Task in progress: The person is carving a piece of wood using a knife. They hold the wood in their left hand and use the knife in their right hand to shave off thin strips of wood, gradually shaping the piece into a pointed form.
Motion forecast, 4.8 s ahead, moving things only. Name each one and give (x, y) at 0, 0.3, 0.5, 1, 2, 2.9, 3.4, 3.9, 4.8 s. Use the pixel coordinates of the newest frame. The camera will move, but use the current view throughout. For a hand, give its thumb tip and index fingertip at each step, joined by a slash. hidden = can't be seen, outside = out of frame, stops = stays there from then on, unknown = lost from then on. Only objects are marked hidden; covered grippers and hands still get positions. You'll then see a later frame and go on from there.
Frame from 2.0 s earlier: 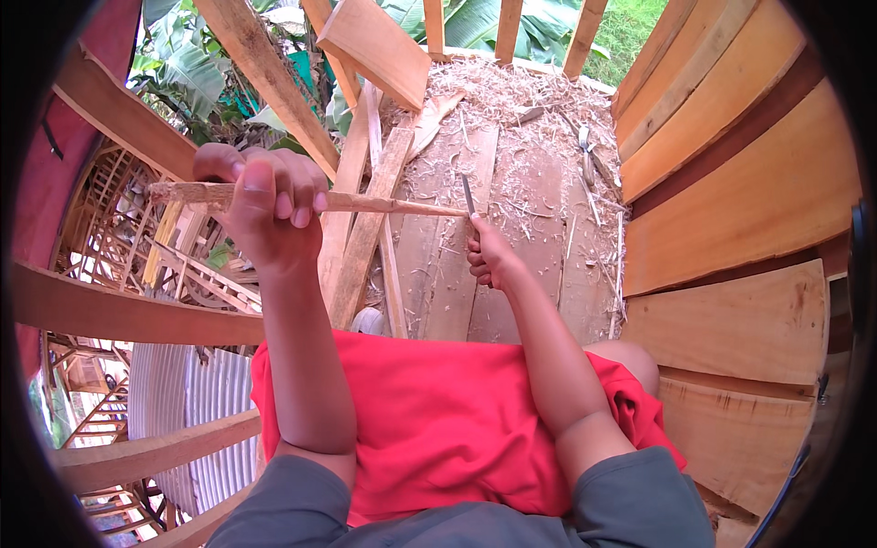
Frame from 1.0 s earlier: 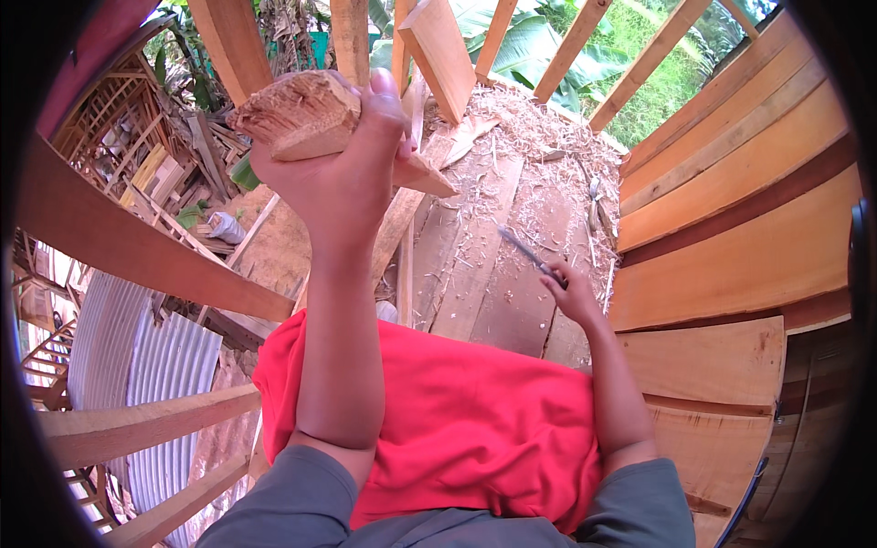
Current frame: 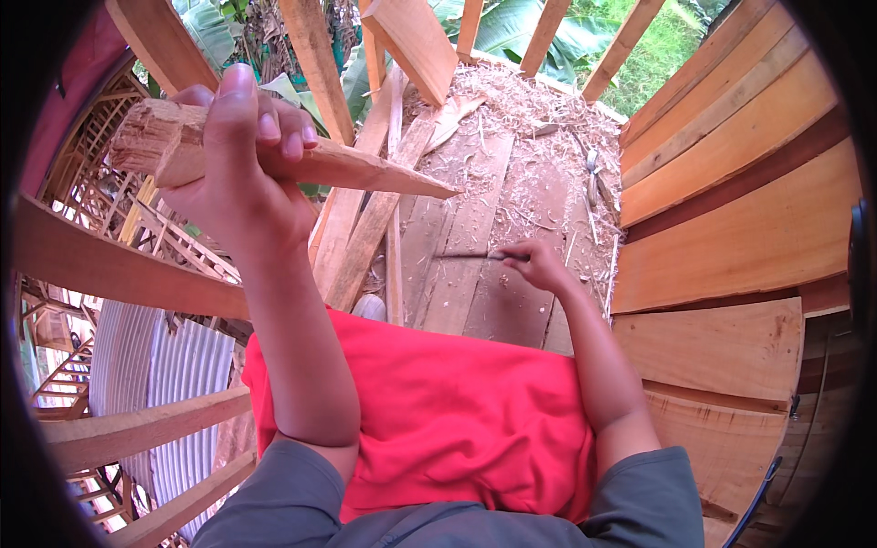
tapered wooden stick: (322, 163) (340, 163) (328, 162) (341, 165) (355, 171) (312, 164) (287, 158) (272, 161) (279, 160)
carving knife: (485, 255) (495, 228) (491, 283) (526, 254) (552, 238) (478, 283) (493, 219) (501, 192) (494, 191)
left hand: (243, 72)/(218, 100) (261, 65)/(238, 90) (248, 71)/(227, 96) (266, 70)/(243, 85) (301, 66)/(267, 81) (210, 85)/(192, 106) (173, 97)/(166, 129) (169, 101)/(161, 126) (173, 103)/(170, 123)
right hand: (508, 259)/(504, 251) (515, 241)/(515, 229) (515, 272)/(507, 262) (550, 256)/(545, 246) (569, 250)/(568, 239) (504, 271)/(500, 260) (508, 241)/(509, 230) (506, 218)/(506, 207) (497, 216)/(498, 204)

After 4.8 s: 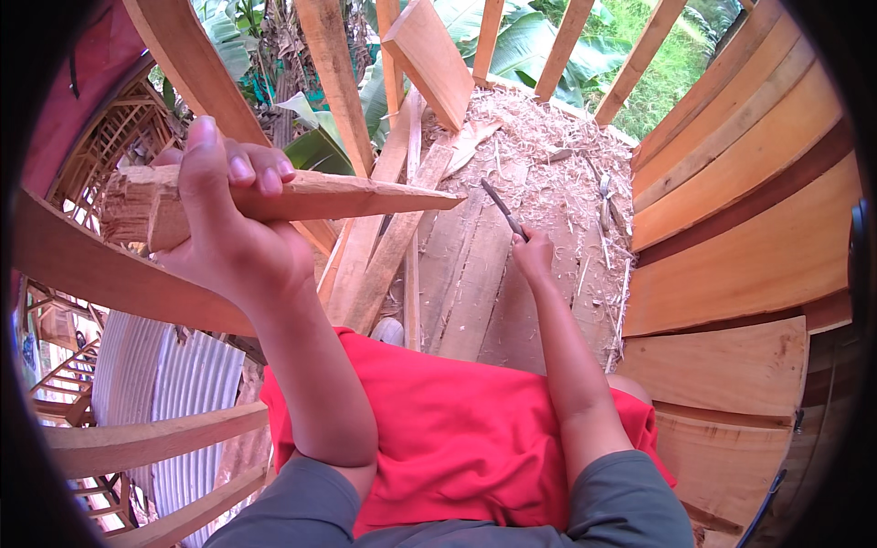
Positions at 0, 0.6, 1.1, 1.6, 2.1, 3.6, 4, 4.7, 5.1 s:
tapered wooden stick: (318, 196) (314, 194) (368, 200) (464, 226) (479, 224) (518, 258) (514, 254) (500, 240) (493, 234)
carving knife: (508, 216) (486, 246) (554, 203) (506, 244) (511, 234) (489, 232) (491, 232) (490, 231) (490, 220)
left hand: (209, 132)/(204, 151) (206, 131)/(203, 154) (307, 112)/(270, 126) (422, 147)/(381, 142) (411, 146)/(369, 151) (482, 180)/(428, 185) (468, 182)/(420, 185) (441, 153)/(406, 168) (441, 140)/(397, 159)
right hand: (511, 241)/(512, 230) (507, 256)/(503, 244) (559, 214)/(558, 227) (512, 265)/(507, 279) (517, 252)/(509, 281) (518, 260)/(511, 290) (511, 257)/(508, 292) (510, 247)/(501, 279) (510, 242)/(499, 266)

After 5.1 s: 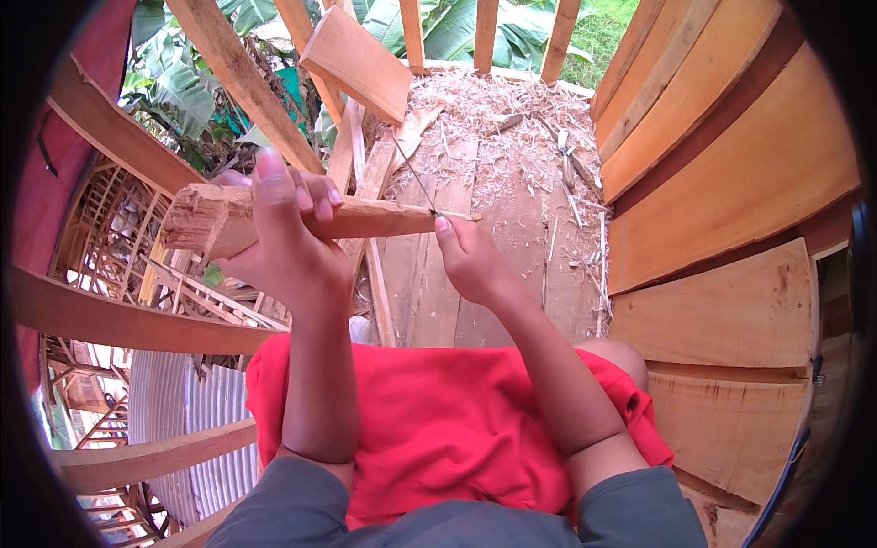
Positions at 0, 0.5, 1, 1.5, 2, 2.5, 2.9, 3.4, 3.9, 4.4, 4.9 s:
tapered wooden stick: (349, 218) (353, 212) (332, 211) (337, 207) (349, 206) (348, 207) (345, 207) (382, 208) (347, 213) (357, 208) (363, 206)
carving knife: (429, 201) (461, 205) (425, 206) (436, 206) (439, 203) (422, 203) (402, 199) (467, 205) (410, 207) (454, 204) (460, 206)
left hand: (271, 153)/(248, 180) (274, 145)/(260, 176) (244, 152)/(248, 173) (245, 144)/(244, 151) (223, 161)/(261, 181) (230, 155)/(255, 186) (228, 162)/(251, 189) (265, 170)/(289, 203) (241, 169)/(266, 198) (251, 165)/(273, 198) (255, 168)/(277, 197)
right hand: (451, 219)/(451, 245) (465, 223)/(464, 248) (442, 226)/(451, 254) (445, 221)/(448, 246) (448, 217)/(455, 245) (430, 218)/(437, 246) (421, 223)/(429, 249) (459, 219)/(461, 248) (434, 219)/(439, 245) (454, 217)/(458, 242) (458, 217)/(456, 240)

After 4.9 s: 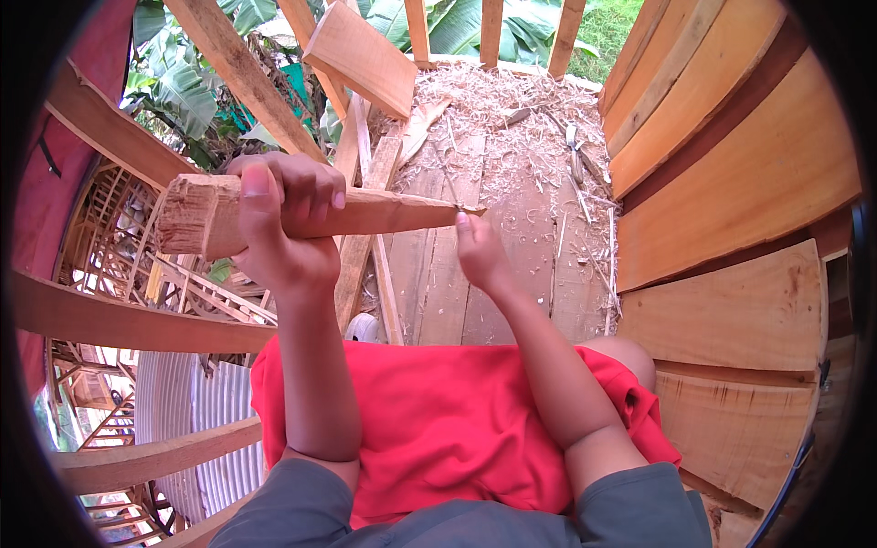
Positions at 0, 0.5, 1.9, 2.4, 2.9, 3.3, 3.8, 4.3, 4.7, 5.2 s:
tapered wooden stick: (352, 211) (332, 220) (337, 216) (338, 217) (341, 216) (350, 216) (337, 219) (351, 206) (344, 208) (325, 218)
carving knife: (456, 204) (432, 203) (424, 205) (429, 206) (435, 208) (445, 207) (445, 205) (459, 199) (456, 198) (405, 207)
left hand: (240, 179)/(266, 206) (238, 189)/(267, 212) (233, 177)/(259, 203) (236, 178)/(262, 208) (240, 181)/(267, 212) (249, 185)/(276, 212) (235, 186)/(264, 211) (233, 168)/(258, 199) (227, 171)/(253, 199) (223, 184)/(250, 209)
right hand: (455, 216)/(454, 238) (456, 219)/(458, 241) (442, 218)/(446, 243) (447, 218)/(449, 241) (452, 222)/(451, 241) (455, 218)/(453, 240) (455, 214)/(453, 237) (458, 216)/(458, 239) (459, 211)/(459, 236) (433, 214)/(436, 240)

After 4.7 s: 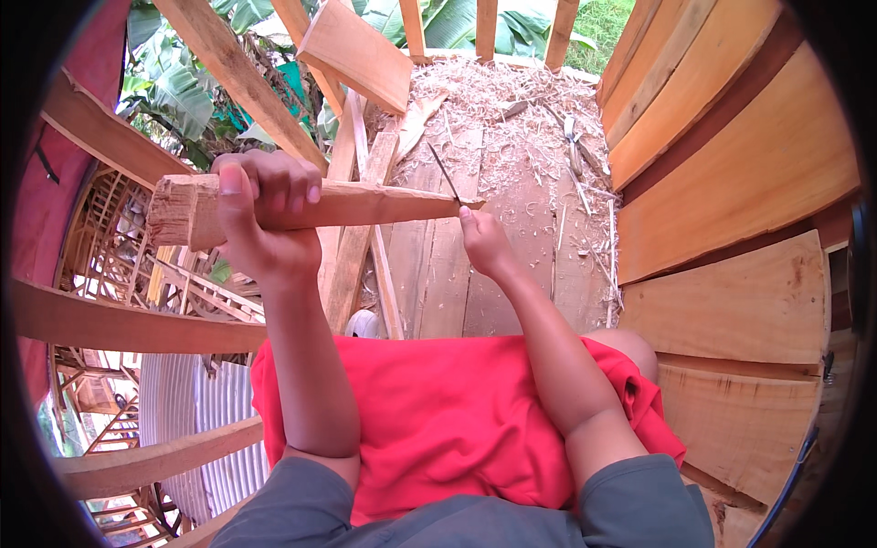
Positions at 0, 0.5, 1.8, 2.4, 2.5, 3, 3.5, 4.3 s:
tapered wooden stick: (337, 203) (318, 214) (342, 201) (344, 207) (346, 206) (341, 206) (324, 215) (327, 213)
carving knife: (454, 192) (402, 202) (454, 195) (439, 193) (458, 193) (449, 198) (416, 202) (434, 199)
left hand: (219, 169)/(246, 197) (214, 183)/(243, 207) (225, 165)/(253, 192) (232, 175)/(259, 205) (229, 174)/(259, 203) (230, 176)/(258, 203) (224, 188)/(253, 211) (225, 188)/(252, 211)
right hand: (457, 204)/(457, 230) (431, 208)/(434, 234) (449, 207)/(450, 230) (449, 207)/(450, 229) (457, 206)/(457, 228) (450, 212)/(452, 236) stops

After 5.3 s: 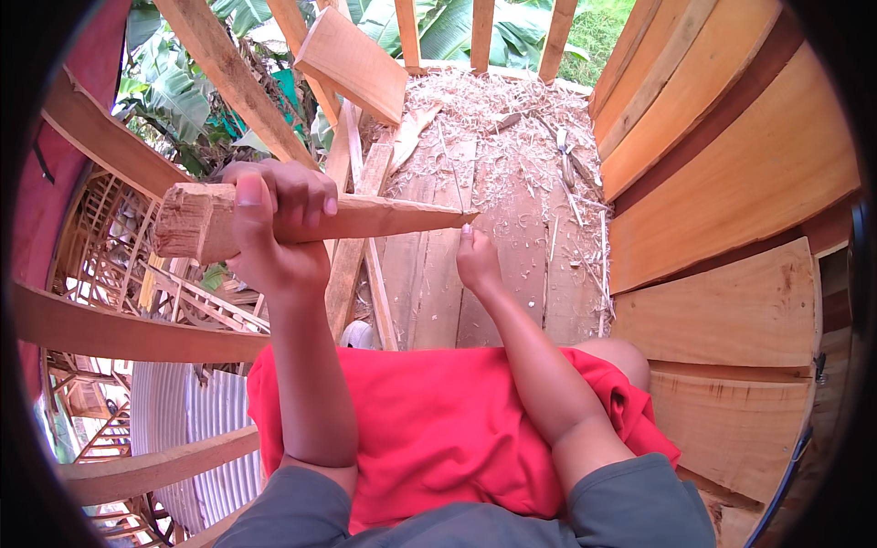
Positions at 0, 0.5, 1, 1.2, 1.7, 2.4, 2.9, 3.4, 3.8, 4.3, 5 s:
tapered wooden stick: (344, 216) (341, 215) (328, 220) (321, 226) (346, 213) (325, 221) (325, 221) (332, 220) (343, 219) (334, 215) (340, 224)
carving knife: (462, 210) (463, 211) (467, 214) (463, 210) (471, 209) (433, 209) (436, 210) (445, 210) (468, 214) (464, 211) (473, 213)
left hand: (238, 181)/(263, 208) (236, 179)/(262, 211) (245, 183)/(267, 197) (264, 193)/(284, 200) (245, 176)/(267, 199) (225, 191)/(253, 214) (225, 190)/(254, 213) (228, 192)/(255, 217) (238, 193)/(265, 215) (226, 185)/(252, 211) (287, 179)/(299, 197)
right hand: (463, 224)/(459, 245) (465, 227)/(462, 246) (476, 225)/(485, 246) (472, 221)/(479, 248) (470, 222)/(474, 245) (458, 223)/(459, 241) (457, 226)/(458, 240) (464, 222)/(463, 237) (475, 225)/(479, 238) (477, 222)/(486, 230) (485, 226)/(497, 228)

